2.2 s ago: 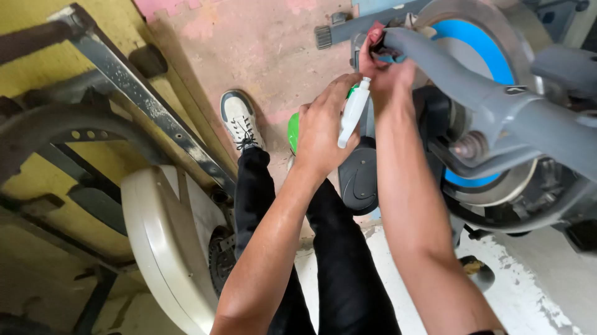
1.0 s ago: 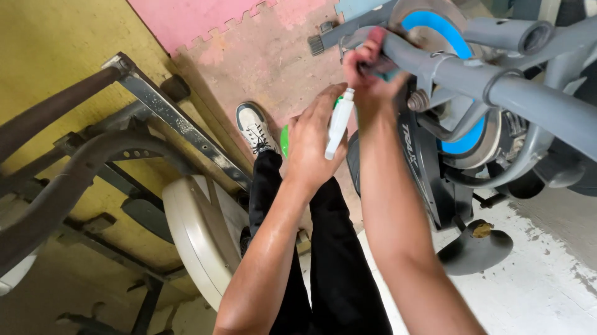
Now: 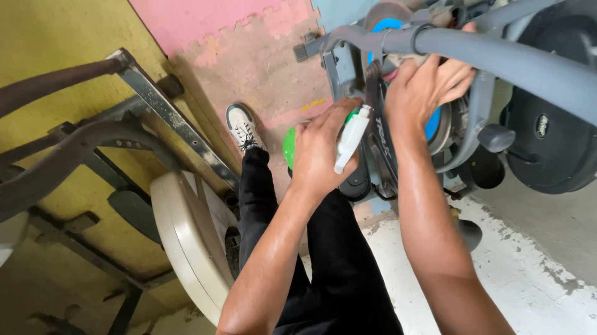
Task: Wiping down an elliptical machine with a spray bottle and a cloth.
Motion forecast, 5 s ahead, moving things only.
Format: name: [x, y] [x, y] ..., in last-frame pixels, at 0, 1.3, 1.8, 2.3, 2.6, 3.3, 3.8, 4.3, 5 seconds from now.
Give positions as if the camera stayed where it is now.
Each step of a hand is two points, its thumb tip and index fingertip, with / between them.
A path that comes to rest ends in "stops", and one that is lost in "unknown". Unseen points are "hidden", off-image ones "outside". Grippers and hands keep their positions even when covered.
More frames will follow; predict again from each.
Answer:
green spray bottle with white trigger: [349, 140] [393, 241] [427, 234] [388, 286] outside outside outside outside outside
red and grey cleaning cloth: [403, 65] [468, 60] [481, 70] [398, 148] [354, 204] [243, 241] outside outside outside
left hand: [349, 145]/[357, 102] [393, 239]/[413, 202] [422, 237]/[448, 199] [395, 286]/[400, 256] outside/[299, 316] outside outside outside outside
right hand: [416, 61]/[450, 28] [486, 52]/[452, 54] [516, 69]/[463, 59] [404, 137]/[385, 139] [363, 193]/[342, 194] [234, 239]/[222, 228] outside outside unknown

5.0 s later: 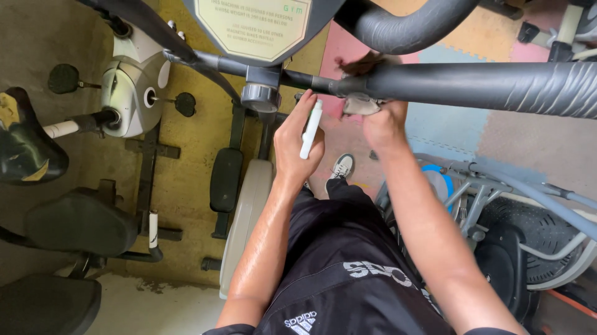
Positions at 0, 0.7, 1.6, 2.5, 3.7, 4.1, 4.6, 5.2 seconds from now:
green spray bottle with white trigger: [311, 131] [291, 135] [276, 141] [371, 105] [450, 105] [524, 85] [488, 87] [451, 105]
red and grey cleaning cloth: [362, 100] [354, 107] [344, 67] outside [531, 62] outside outside [544, 71]
left hand: [311, 128]/[311, 95] [294, 129]/[298, 98] [282, 124]/[285, 102] [378, 101]/[403, 62] [456, 96]/[485, 61] [526, 83]/[564, 42] [494, 78]/[520, 49] [460, 93]/[483, 60]
right hand: [357, 90]/[361, 69] [345, 112]/[339, 99] [319, 106]/[314, 71] [486, 72]/outside outside/[527, 9] outside outside [508, 82]/[505, 51]

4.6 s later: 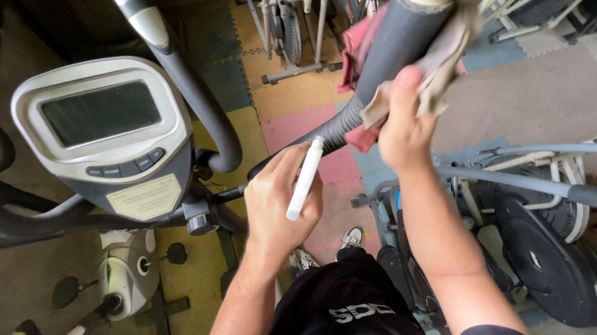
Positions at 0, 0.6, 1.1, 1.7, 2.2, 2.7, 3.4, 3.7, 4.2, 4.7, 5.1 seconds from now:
green spray bottle with white trigger: [304, 181] [287, 200] [226, 242] [207, 267] [221, 251] [226, 218] [226, 218] [223, 218] [200, 246] [172, 262] [171, 257]
red and grey cleaning cloth: [420, 79] [368, 139] [277, 152] [259, 184] [273, 149] [225, 137] [210, 145] [209, 140] [212, 147] [159, 198] [153, 200]
left hand: [306, 172]/[313, 148] [290, 189]/[294, 161] [227, 233]/[228, 211] [209, 260]/[202, 240] [223, 251]/[216, 229] [228, 219]/[220, 202] [229, 217]/[211, 206] [225, 218]/[209, 207] [202, 244]/[188, 228] [175, 261]/[164, 242] [173, 255]/[163, 238]
right hand: [409, 81]/[396, 71] [341, 158]/[341, 129] [251, 184]/[245, 160] [287, 202]/[247, 196] [253, 165]/[262, 157] [225, 153]/[229, 150] [216, 165]/[216, 151] [224, 155]/[215, 148] [223, 160]/[218, 152] [173, 199]/[146, 187] [163, 195]/[151, 190]

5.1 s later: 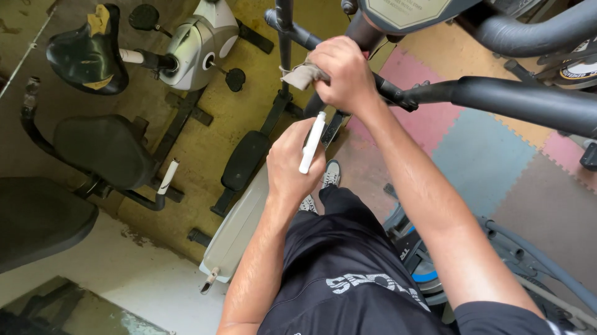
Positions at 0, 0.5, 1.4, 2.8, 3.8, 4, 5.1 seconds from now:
green spray bottle with white trigger: [312, 144] [316, 132] [334, 127] [288, 146] [310, 148] [319, 144] [297, 142]
red and grey cleaning cloth: [306, 74] [325, 68] [303, 84] [307, 90] [362, 95] [365, 98] [357, 96]
left hand: [314, 144]/[316, 121] [319, 130]/[318, 107] [337, 124]/[333, 99] [289, 149]/[296, 129] [312, 151]/[321, 129] [319, 149]/[331, 124] [300, 147]/[311, 102]
right hand: [318, 76]/[313, 63] [336, 76]/[328, 57] [309, 88]/[301, 76] [318, 89]/[313, 77] [371, 52]/[372, 42] [376, 53]/[379, 48] [332, 127]/[361, 91]

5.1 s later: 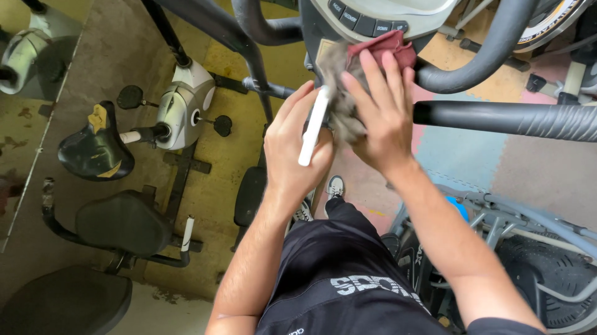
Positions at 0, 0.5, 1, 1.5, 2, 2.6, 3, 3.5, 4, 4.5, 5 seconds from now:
green spray bottle with white trigger: [313, 128] [301, 127] [318, 71] [328, 54] [328, 58] [325, 54] [327, 54] [323, 53] [320, 47] [320, 63] [395, 108]
red and grey cleaning cloth: [359, 79] [327, 53] outside outside outside outside outside [389, 10] outside [396, 45] [452, 12]
left hand: [316, 132]/[320, 89] [306, 127]/[306, 97] [320, 74]/[319, 22] [328, 71]/outside [329, 68]/[305, 9] [327, 60]/[302, 3] [331, 60]/[306, 4] [330, 63]/[304, 6] [323, 51]/[311, 1] [324, 64]/[306, 7] [395, 114]/[402, 62]
right hand: [341, 113]/[363, 73] [321, 88]/[305, 50] [345, 39]/outside [350, 10]/outside [330, 14]/outside outside outside [364, 46]/outside [336, 2]/outside [396, 62]/[401, 24] [429, 48]/outside

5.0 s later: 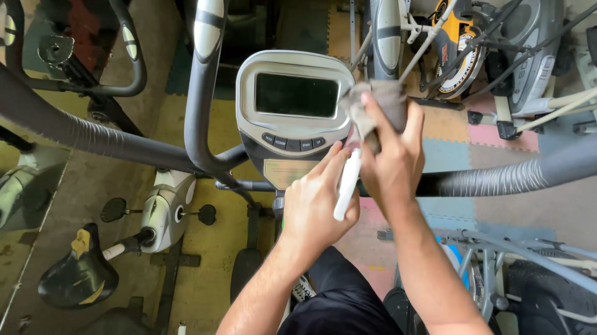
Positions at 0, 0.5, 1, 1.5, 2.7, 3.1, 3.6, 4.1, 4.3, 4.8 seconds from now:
green spray bottle with white trigger: [347, 186] [351, 174] [358, 180] [361, 186] [331, 201] [263, 208] [234, 213] [224, 217] [229, 211] [250, 217]
red and grey cleaning cloth: [375, 110] [388, 102] [393, 150] [412, 168] [405, 160] [287, 148] [258, 169] [241, 152] [257, 142] [272, 161]
left hand: [348, 191]/[346, 149] [356, 175]/[349, 135] [371, 181]/[373, 140] [373, 190]/[370, 146] [341, 201]/[345, 163] [271, 205]/[271, 180] [242, 210]/[239, 188] [231, 211]/[218, 175] [235, 208]/[224, 178] [257, 217]/[254, 193]
right hand: [365, 134]/[368, 98] [377, 114]/[385, 79] [382, 165]/[413, 113] [383, 176]/[420, 140] [388, 163]/[426, 147] [279, 160]/[294, 117] [270, 180]/[264, 140] [246, 160]/[231, 131] [267, 164]/[240, 141] [280, 177]/[266, 167]

